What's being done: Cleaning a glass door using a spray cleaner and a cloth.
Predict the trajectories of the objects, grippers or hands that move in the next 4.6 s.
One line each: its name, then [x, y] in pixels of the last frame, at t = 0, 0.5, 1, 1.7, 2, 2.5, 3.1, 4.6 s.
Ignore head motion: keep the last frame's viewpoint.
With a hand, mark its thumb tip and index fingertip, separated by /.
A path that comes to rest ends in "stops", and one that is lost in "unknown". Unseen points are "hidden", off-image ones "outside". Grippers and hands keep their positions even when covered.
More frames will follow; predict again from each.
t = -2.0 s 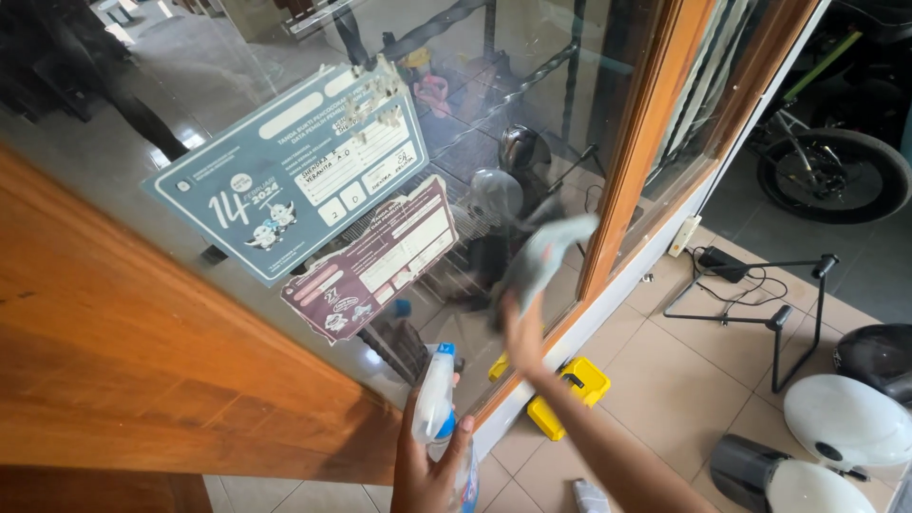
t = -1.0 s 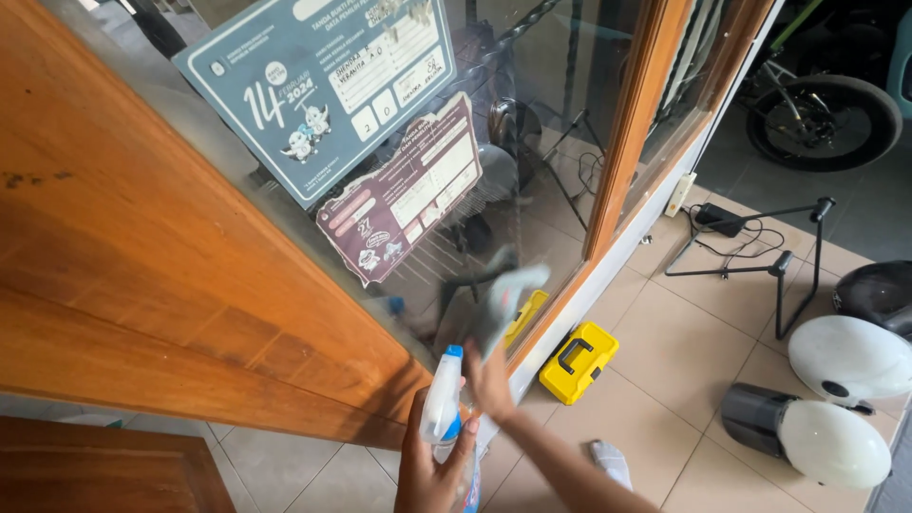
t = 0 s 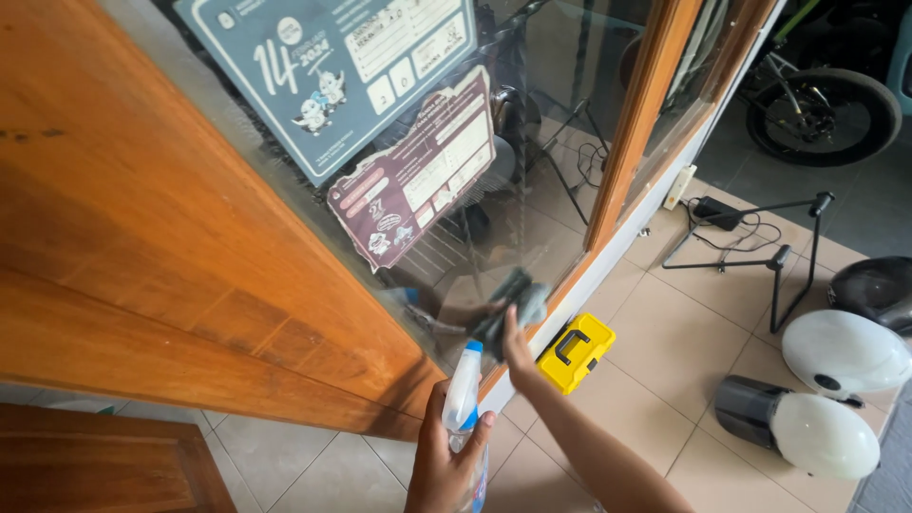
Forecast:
clear spray bottle with blue nozzle: [466, 423] [461, 423] [455, 444] [436, 458] [438, 456] [469, 407] [535, 279] [593, 227]
gray-blue cleaning cloth: [524, 308] [572, 150] [525, 292] [497, 338] [497, 190] [525, 285] [597, 72] outside
left hand: [491, 412]/[474, 380] [487, 413]/[468, 375] [480, 435]/[460, 396] [462, 443]/[441, 402] [465, 443]/[443, 401] [496, 396]/[471, 357] [561, 263]/[528, 228] [618, 207]/[584, 182]
right hand: [511, 307]/[510, 310] [535, 203]/[559, 175] [502, 312]/[520, 289] [483, 382]/[481, 337] [457, 267]/[455, 210] [507, 324]/[503, 281] [562, 144]/[566, 81] outside

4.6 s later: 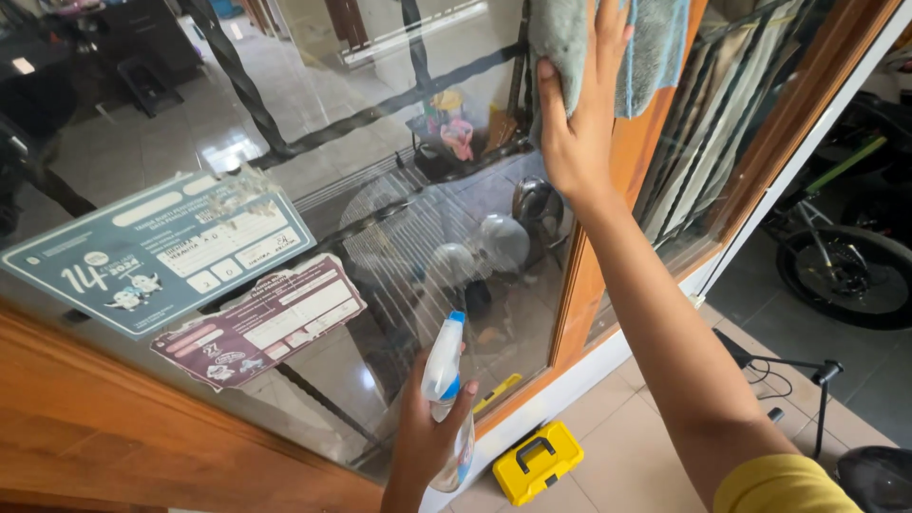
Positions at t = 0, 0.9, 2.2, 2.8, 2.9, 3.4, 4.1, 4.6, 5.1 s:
clear spray bottle with blue nozzle: [447, 396] [442, 417] [408, 437] [356, 457] [348, 462] [317, 496] outside outside outside
gray-blue cleaning cloth: [606, 50] [587, 122] [501, 349] [514, 219] [528, 260] [480, 378] [433, 449] [397, 341] [397, 451]
left hand: [474, 385]/[457, 349] [465, 400]/[446, 368] [430, 423]/[413, 388] [378, 452]/[374, 414] [373, 458]/[373, 421] [338, 500]/[349, 460] outside/[323, 493] outside/[316, 499] outside/[306, 505]
right hand: [548, 75]/[585, 13] [535, 144]/[565, 92] [487, 392]/[477, 347] [469, 245]/[515, 211] [485, 280]/[524, 257] [459, 383]/[466, 371] [423, 439]/[432, 429] [347, 399]/[386, 358] [371, 466]/[412, 430]

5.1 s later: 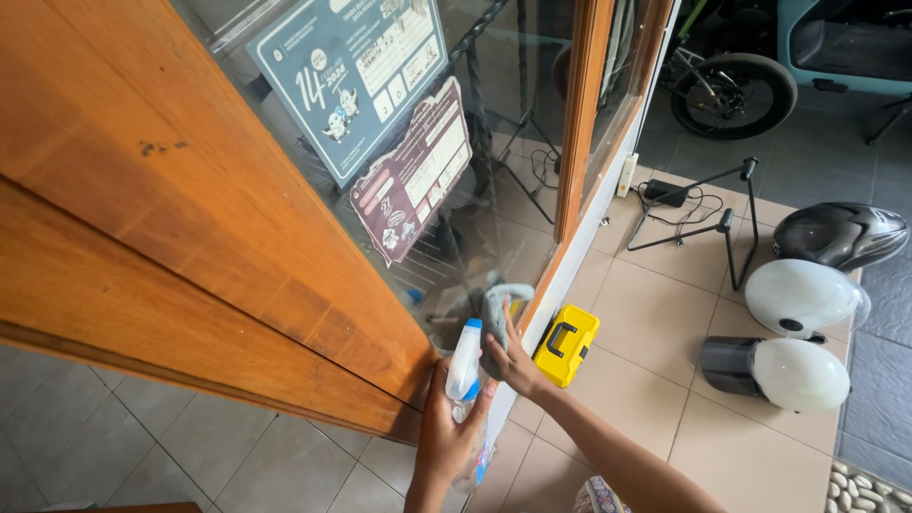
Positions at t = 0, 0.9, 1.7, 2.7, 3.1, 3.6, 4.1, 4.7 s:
clear spray bottle with blue nozzle: [469, 396] [508, 277] [505, 272] [496, 330] [486, 365] [492, 462] [497, 454] [506, 455]
gray-blue cleaning cloth: [499, 316] [531, 240] [520, 236] [492, 187] [447, 103] [460, 260] [457, 264] [451, 149]
left hand: [493, 387]/[474, 359] [533, 260]/[506, 234] [522, 258]/[487, 234] [506, 304]/[468, 288] [502, 343]/[464, 321] [511, 431]/[477, 402] [515, 427]/[479, 396] [526, 428]/[490, 396]
right hand: [485, 335]/[500, 298] [521, 257]/[524, 233] [529, 283]/[494, 264] [493, 214]/[459, 227] [445, 198]/[399, 153] [477, 300]/[425, 285] [450, 325]/[423, 280] [426, 218]/[411, 148]

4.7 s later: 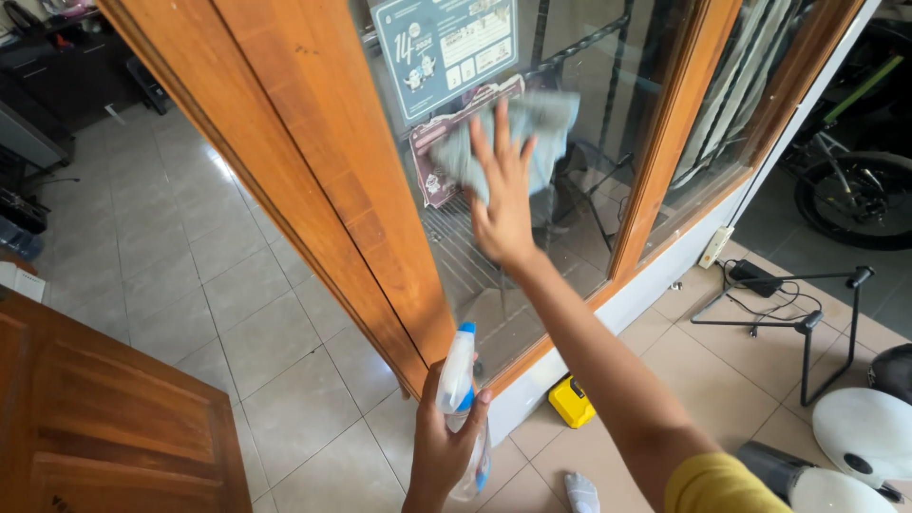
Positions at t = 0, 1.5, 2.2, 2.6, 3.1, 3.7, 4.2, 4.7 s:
clear spray bottle with blue nozzle: [463, 406] [553, 263] [535, 282] [495, 311] [475, 338] [457, 343] [453, 349] [453, 350]
gray-blue cleaning cloth: [506, 143] [620, 191] [625, 195] [578, 224] [601, 201] [516, 254] [624, 144] [589, 217]
left hand: [487, 390]/[469, 356] [575, 251]/[559, 231] [555, 271]/[541, 252] [517, 306]/[509, 283] [493, 349]/[491, 313] [481, 352]/[479, 315] [477, 355]/[474, 322] [476, 357]/[475, 323]
right hand: [470, 195]/[472, 130] [599, 206]/[615, 173] [609, 198]/[622, 189] [563, 228]/[573, 226] [580, 214]/[590, 209] [488, 280]/[504, 241] [588, 162]/[617, 148] [562, 235]/[575, 220]

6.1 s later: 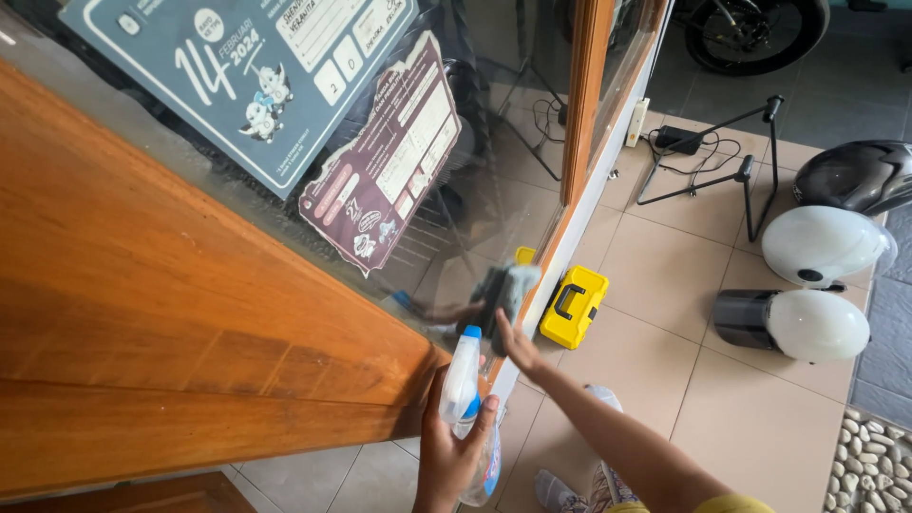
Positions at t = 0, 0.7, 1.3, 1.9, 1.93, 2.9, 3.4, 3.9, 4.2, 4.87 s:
clear spray bottle with blue nozzle: [469, 410] [456, 415] [475, 365] [511, 266] [514, 261] [537, 218] [512, 204] [480, 250] [474, 281] [462, 217]
gray-blue cleaning cloth: [512, 299] [497, 238] [525, 113] [547, 183] [547, 182] [550, 174] outside [512, 16] outside outside
left hand: [495, 397]/[478, 363] [479, 404]/[459, 364] [501, 357]/[483, 323] [533, 256]/[514, 232] [536, 251]/[516, 227] [556, 201]/[531, 184] [534, 183]/[501, 158] [501, 228]/[461, 199] [498, 261]/[453, 223] [504, 141]/[411, 62]
right hand: [497, 308]/[504, 294] [472, 298]/[490, 250] [504, 156]/[521, 125] [540, 180]/[538, 188] [540, 176]/[537, 184] [543, 177]/[542, 172] [497, 12]/outside [496, 107]/[473, 35] outside outside

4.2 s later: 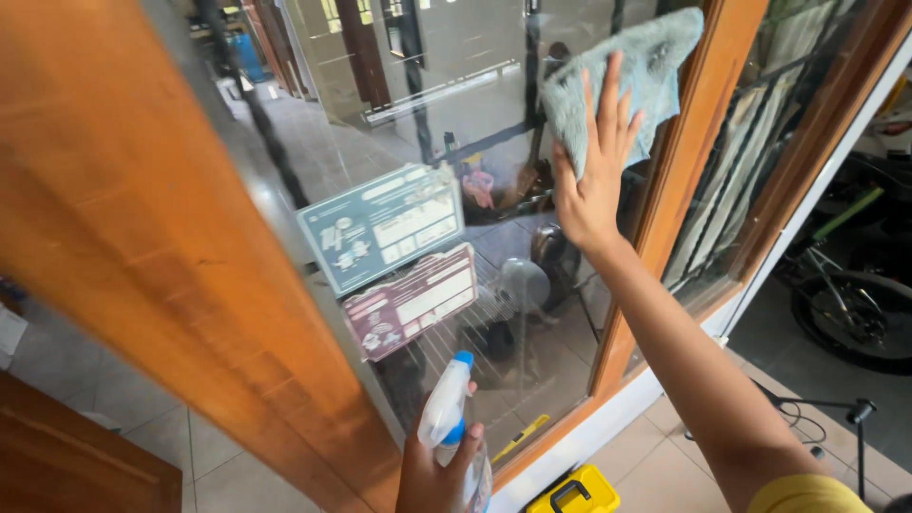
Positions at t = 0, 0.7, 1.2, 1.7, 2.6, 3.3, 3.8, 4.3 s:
clear spray bottle with blue nozzle: [455, 433] [437, 404] [538, 323] [566, 323] [539, 331] [423, 355] [326, 339] [306, 290]
gray-blue cleaning cloth: [620, 93] [599, 124] [580, 230] outside hidden hidden [397, 124] outside
left hand: [477, 428]/[462, 383] [473, 378]/[449, 320] [572, 285]/[526, 225] [593, 282]/[541, 238] [544, 284]/[478, 251] [414, 313]/[372, 298] [301, 276]/[279, 250] [298, 216]/[274, 182]
right hand: [556, 147]/[577, 81] [568, 177]/[570, 101] [592, 277]/[540, 261] outside unknown

